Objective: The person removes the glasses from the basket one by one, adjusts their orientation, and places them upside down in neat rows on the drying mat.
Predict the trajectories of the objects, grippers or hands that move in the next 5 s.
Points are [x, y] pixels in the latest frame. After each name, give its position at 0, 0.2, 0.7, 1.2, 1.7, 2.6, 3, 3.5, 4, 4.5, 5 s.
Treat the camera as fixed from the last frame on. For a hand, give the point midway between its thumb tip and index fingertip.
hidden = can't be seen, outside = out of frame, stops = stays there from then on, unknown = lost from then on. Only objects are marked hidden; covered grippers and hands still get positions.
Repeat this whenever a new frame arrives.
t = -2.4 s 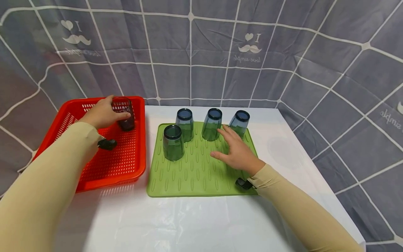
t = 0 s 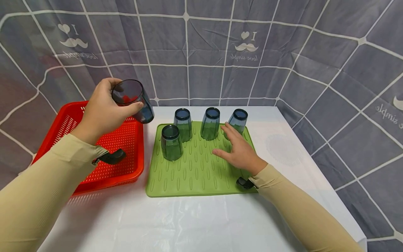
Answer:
translucent dark blue drinking glass: [134, 101] [143, 103] [169, 116] [185, 125] [197, 132] [200, 132] [202, 129] [207, 127] [210, 127] [213, 127] [215, 127]
left hand: [130, 92] [138, 95] [163, 108] [180, 118] [190, 125] [191, 125] [190, 123] [179, 121] [158, 127] [148, 131] [148, 144]
right hand: [215, 138] [215, 138] [214, 137] [212, 137] [207, 140] [205, 141] [208, 139] [213, 136] [217, 135] [221, 135] [223, 135]

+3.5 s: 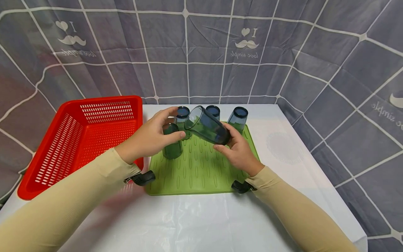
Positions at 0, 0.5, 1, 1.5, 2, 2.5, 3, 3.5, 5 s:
translucent dark blue drinking glass: [207, 125] [210, 125] [213, 125] [215, 125] [218, 126] [220, 127] [222, 129] [222, 131] [213, 138]
left hand: [179, 119] [158, 125] [148, 129] [148, 142] [152, 154] [150, 154] unknown
right hand: [214, 134] [218, 133] [221, 132] [223, 133] [226, 133] [228, 132] [231, 131] [230, 129] [216, 132]

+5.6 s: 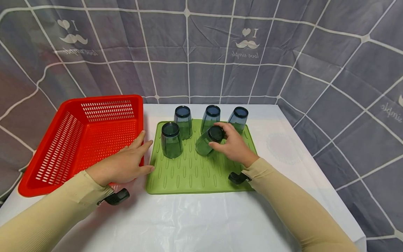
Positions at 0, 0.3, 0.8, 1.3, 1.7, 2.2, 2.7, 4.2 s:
right hand: [210, 134] [207, 133] [204, 133] [202, 132] stops

